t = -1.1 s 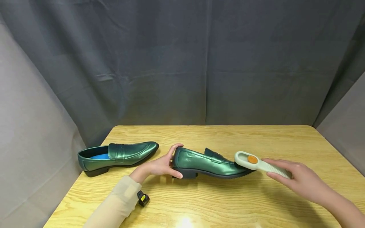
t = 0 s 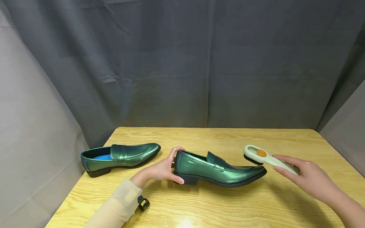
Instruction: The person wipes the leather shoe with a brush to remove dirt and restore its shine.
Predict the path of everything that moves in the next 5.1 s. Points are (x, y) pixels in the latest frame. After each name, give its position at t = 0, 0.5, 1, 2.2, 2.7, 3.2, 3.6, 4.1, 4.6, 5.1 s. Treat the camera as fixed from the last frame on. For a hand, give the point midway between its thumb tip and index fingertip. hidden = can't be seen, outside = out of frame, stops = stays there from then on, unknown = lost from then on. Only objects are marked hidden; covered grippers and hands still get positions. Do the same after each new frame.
green leather loafer: (217, 170) (216, 170) (217, 175) (217, 180) stops
pale green shoe brush with orange button: (269, 159) (267, 159) (265, 160) (247, 162) (247, 163) (254, 163) (261, 168) (270, 165) (277, 169) (271, 175)
left hand: (189, 163) (188, 163) (188, 168) (195, 169) stops
right hand: (276, 160) (275, 159) (272, 161) (253, 161) (254, 163) (260, 162) (267, 168) (278, 166) (284, 171) (277, 176)

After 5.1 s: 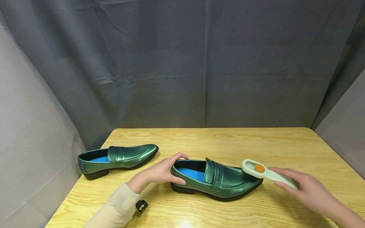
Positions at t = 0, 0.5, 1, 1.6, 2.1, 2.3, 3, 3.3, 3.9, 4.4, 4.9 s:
pale green shoe brush with orange button: (268, 174) (279, 171) (262, 167) (249, 163) (250, 166) (244, 170) (252, 176) (248, 191) (254, 166) (257, 181) (274, 167)
right hand: (274, 174) (286, 173) (269, 168) (256, 163) (256, 166) (251, 169) (258, 175) (255, 189) (261, 166) (264, 180) (280, 168)

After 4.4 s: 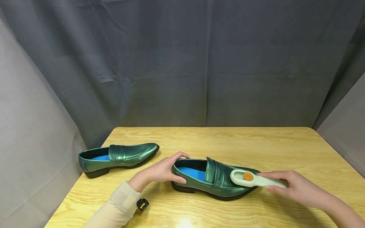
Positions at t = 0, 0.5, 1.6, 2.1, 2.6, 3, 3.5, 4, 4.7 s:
pale green shoe brush with orange button: (258, 181) (275, 167) (267, 179) (240, 197) (284, 183) (275, 186) (291, 181) (262, 162) (266, 165)
right hand: (265, 179) (282, 168) (273, 179) (247, 195) (290, 181) (282, 184) (297, 179) (270, 162) (274, 165)

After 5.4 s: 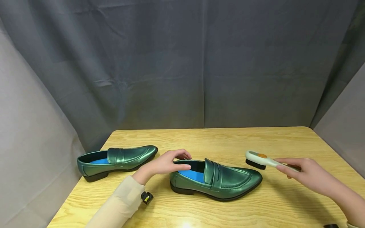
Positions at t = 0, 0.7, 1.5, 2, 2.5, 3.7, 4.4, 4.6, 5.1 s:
green leather loafer: (214, 179) (215, 180) (221, 163) (222, 168) (222, 173) (225, 169) stops
pale green shoe brush with orange button: (270, 162) (268, 164) (275, 158) (275, 156) (275, 157) (274, 155) (263, 157) (257, 156) (226, 160)
left hand: (196, 162) (195, 160) (201, 152) (201, 164) (202, 167) (203, 166) (192, 168) (193, 167) (196, 162)
right hand: (278, 162) (278, 163) (285, 158) (284, 156) (285, 157) (283, 156) (270, 158) (264, 156) (234, 161)

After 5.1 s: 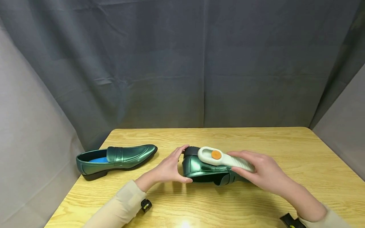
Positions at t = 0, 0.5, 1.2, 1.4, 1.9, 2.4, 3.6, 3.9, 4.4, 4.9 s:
green leather loafer: (225, 171) (225, 167) (225, 169) (224, 164) (220, 172) (223, 163) (220, 173) (221, 172) (224, 163) (222, 172)
pale green shoe brush with orange button: (225, 160) (203, 171) (208, 170) (207, 179) (218, 158) (211, 176) (220, 160) (224, 158) (219, 173) (226, 157)
right hand: (233, 161) (212, 171) (216, 170) (215, 177) (227, 159) (219, 175) (228, 161) (232, 160) (226, 172) (235, 159)

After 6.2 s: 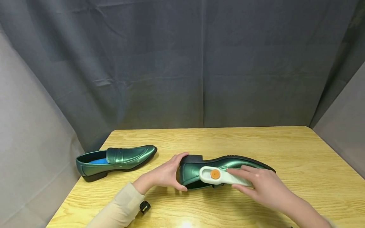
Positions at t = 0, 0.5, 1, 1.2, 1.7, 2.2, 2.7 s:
green leather loafer: (224, 164) (223, 170) (225, 161) (221, 176) (224, 170) (224, 162) (223, 170)
pale green shoe brush with orange button: (225, 177) (241, 155) (228, 171) (234, 167) (250, 156) (234, 175) (259, 154)
right hand: (234, 176) (249, 159) (237, 171) (243, 169) (257, 158) (243, 175) (266, 157)

